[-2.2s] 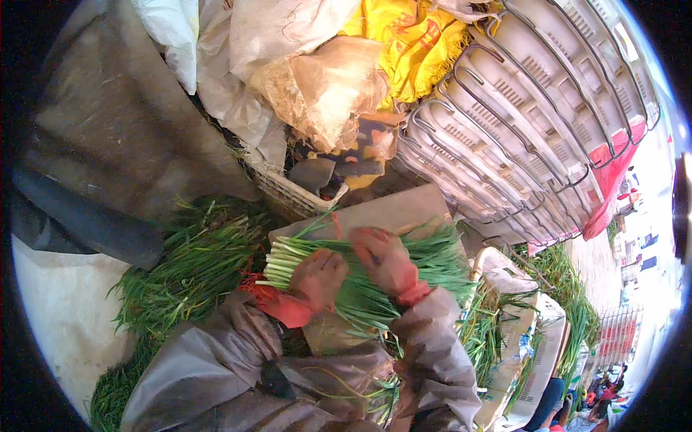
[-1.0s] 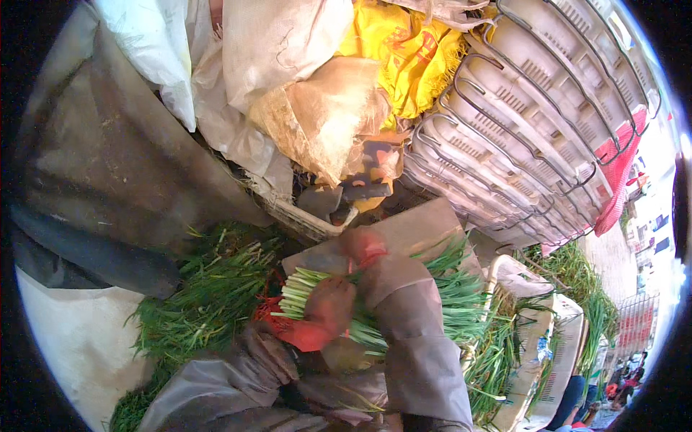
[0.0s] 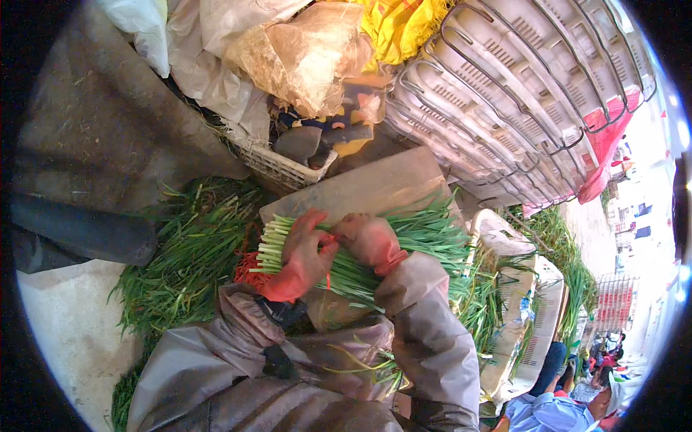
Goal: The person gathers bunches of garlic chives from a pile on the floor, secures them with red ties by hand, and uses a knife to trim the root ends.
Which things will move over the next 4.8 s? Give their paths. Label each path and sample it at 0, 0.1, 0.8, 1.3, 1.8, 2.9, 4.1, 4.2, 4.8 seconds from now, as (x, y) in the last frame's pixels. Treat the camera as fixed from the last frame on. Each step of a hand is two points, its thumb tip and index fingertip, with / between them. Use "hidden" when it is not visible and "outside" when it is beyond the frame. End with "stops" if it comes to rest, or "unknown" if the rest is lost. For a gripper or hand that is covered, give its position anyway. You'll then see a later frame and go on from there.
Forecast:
bunch of garlic chives: (362, 259) (364, 260) (362, 259) (363, 260) (371, 247) (368, 257) (375, 250) (375, 249) (371, 246)
left hand: (332, 247)/(326, 244) (332, 246)/(326, 244) (336, 237)/(329, 232) (334, 240)/(329, 234) (337, 237)/(334, 225) (341, 237)/(338, 232) (338, 223)/(342, 221) stops
right hand: (340, 238)/(336, 233) (342, 240)/(336, 234) (336, 240)/(330, 235) (340, 237)/(334, 235) (341, 237)/(344, 231) (313, 276)/(323, 277) (339, 252)/(332, 255) (340, 249)/(332, 252) (347, 260)/(342, 263)

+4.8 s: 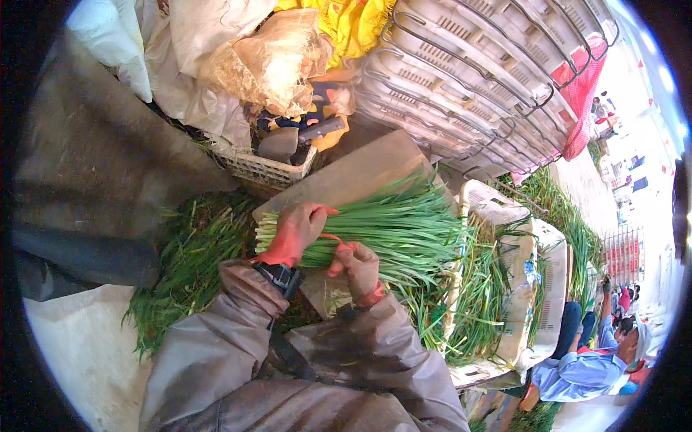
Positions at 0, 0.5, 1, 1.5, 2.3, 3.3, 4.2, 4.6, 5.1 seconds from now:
red tie: (329, 234) (330, 226) (331, 216) (319, 268) (337, 213) stops
right hand: (340, 246)/(337, 250) (334, 231)/(330, 236) (356, 295)/(343, 281) (329, 276)/(329, 275) (348, 309)/(347, 306) (336, 229)/(331, 241) (337, 228)/(332, 240) (336, 228)/(330, 238) (335, 228)/(330, 235)

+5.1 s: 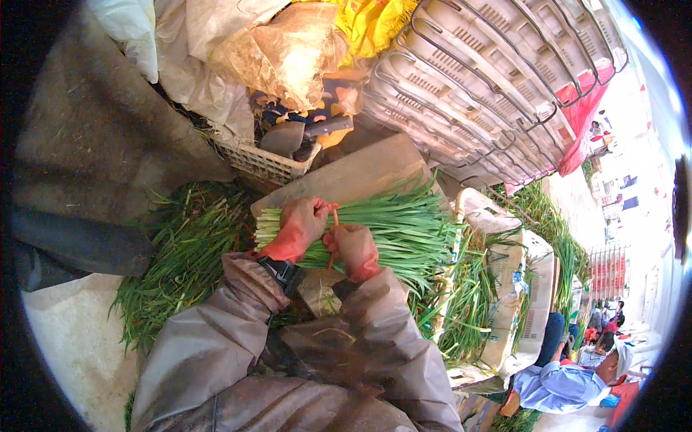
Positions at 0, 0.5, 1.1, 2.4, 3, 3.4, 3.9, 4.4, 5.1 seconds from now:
bunch of garlic chives: (365, 229) (365, 230) (368, 231) (362, 234) (360, 238) (357, 250) (355, 262) (365, 258) (385, 234)
red tie: (335, 216) (333, 217) (332, 217) (328, 231) (326, 245) (324, 253) (327, 265) (319, 262) (335, 240)
left hand: (326, 208)/(324, 208) (327, 208)/(324, 208) (326, 215)/(328, 213) (347, 261)/(347, 262) (346, 241)/(348, 237) (308, 278)/(313, 239) (286, 263)/(284, 253) (275, 257)/(272, 253) (316, 264)/(330, 216)
right hand: (335, 227)/(329, 234) (333, 227)/(327, 236) (332, 226)/(327, 239) (330, 244)/(335, 216) (332, 243)/(322, 237) (335, 273)/(332, 290) (330, 292)/(331, 306) (323, 290)/(323, 301) (340, 215)/(327, 237)

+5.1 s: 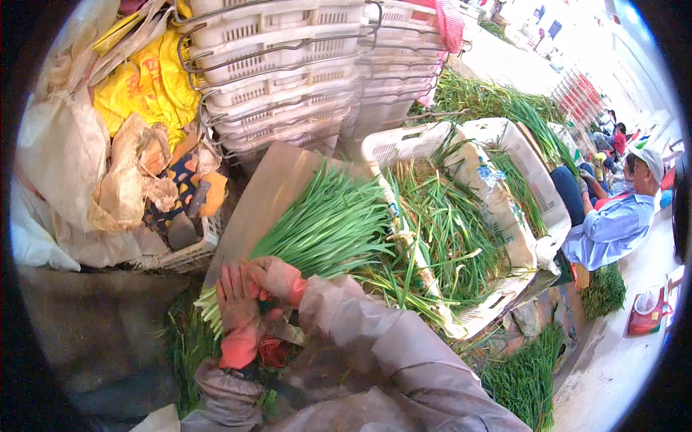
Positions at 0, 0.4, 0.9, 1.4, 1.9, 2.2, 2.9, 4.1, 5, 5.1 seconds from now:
bunch of garlic chives: (301, 244) (293, 241) (287, 236) (265, 233) (247, 282) (225, 188) (276, 213) (238, 135) (226, 158) (244, 142)
red tie: (257, 283) (248, 272) (238, 276) (229, 280) (246, 329) (237, 268) (285, 239) (278, 237) hidden hidden
left hand: (272, 307)/(247, 266) (265, 283)/(239, 260) (245, 280)/(243, 272) (212, 263)/(208, 268) (225, 328)/(246, 329) (191, 259)/(220, 247) (260, 241)/(270, 235) (263, 228)/(255, 214) (258, 241)/(249, 231) (265, 239)/(257, 228)
right hand: (244, 263)/(251, 284) (250, 261)/(251, 275) (215, 271)/(221, 271) (242, 288)/(241, 280) (244, 334)/(234, 330) (233, 287)/(237, 221) (282, 242)/(278, 245) (264, 240)/(273, 197) (274, 192)/(246, 199) (277, 191)/(255, 194)

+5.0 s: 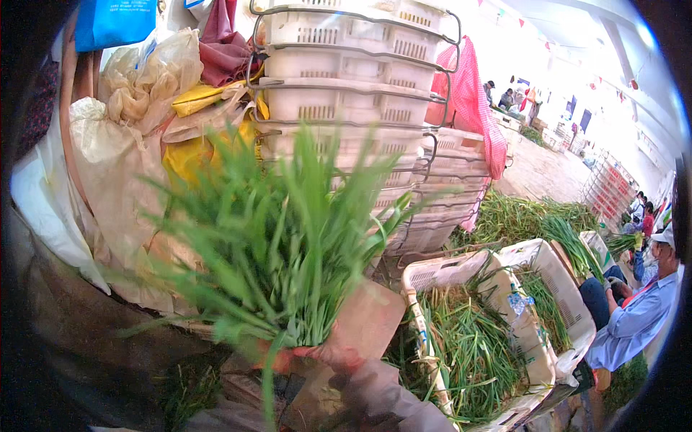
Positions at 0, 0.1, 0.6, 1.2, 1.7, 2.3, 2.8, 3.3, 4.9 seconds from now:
bunch of garlic chives: (287, 259) (308, 252) (299, 264) (347, 346) (342, 349) (342, 352) (351, 342) (328, 342) (476, 388)
red tie: hidden hidden hidden (306, 351) (311, 363) (302, 359) (316, 374) (276, 401) outside
left hand: (297, 338)/(291, 326) (305, 338)/(299, 326) (287, 327)/(288, 318) (312, 335)/(309, 332) (317, 366)/(309, 340) (295, 357)/(293, 344) (307, 371)/(308, 329) (308, 413)/(298, 360) (445, 403)/(448, 388)
right hand: (326, 304)/(298, 303) (332, 309)/(310, 303) (337, 309)/(306, 308) (303, 390)/(294, 373) (318, 353)/(320, 352) (299, 386)/(294, 383) (317, 397)/(321, 379) (281, 385)/(289, 363) (495, 411)/(496, 386)

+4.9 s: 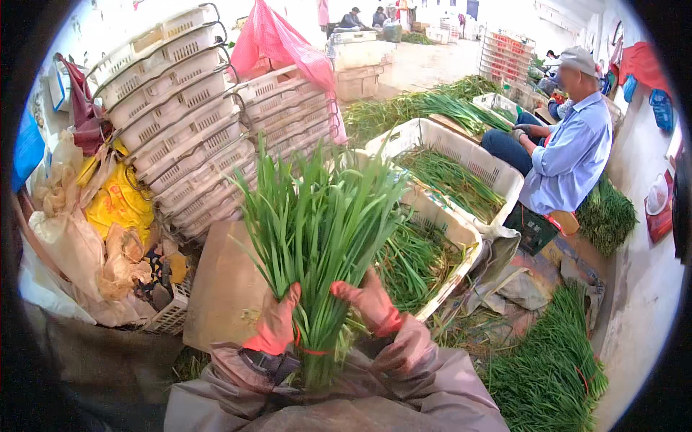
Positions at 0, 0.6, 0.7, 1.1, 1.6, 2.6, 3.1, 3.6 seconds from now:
bunch of garlic chives: (320, 265) (360, 259) (369, 263) (380, 271) (375, 335) (331, 327) (352, 329) (344, 327)
red tie: (314, 351) (337, 347) (338, 346) (338, 342) (313, 325) (331, 329) (359, 338) (357, 358)
left hand: (296, 286)/(301, 274) (341, 280)/(337, 264) (351, 280)/(343, 264) (361, 281)/(354, 255) (365, 344)/(377, 327) (306, 332)/(310, 325) (324, 314)/(324, 296) (337, 320)/(329, 303)
right hand: (341, 279)/(354, 258) (413, 203)/(415, 190) (424, 198)/(432, 178) (414, 205)/(408, 203) (506, 274)/(510, 263) (339, 347)/(343, 300) (362, 357)/(370, 305) (338, 311)/(352, 300)

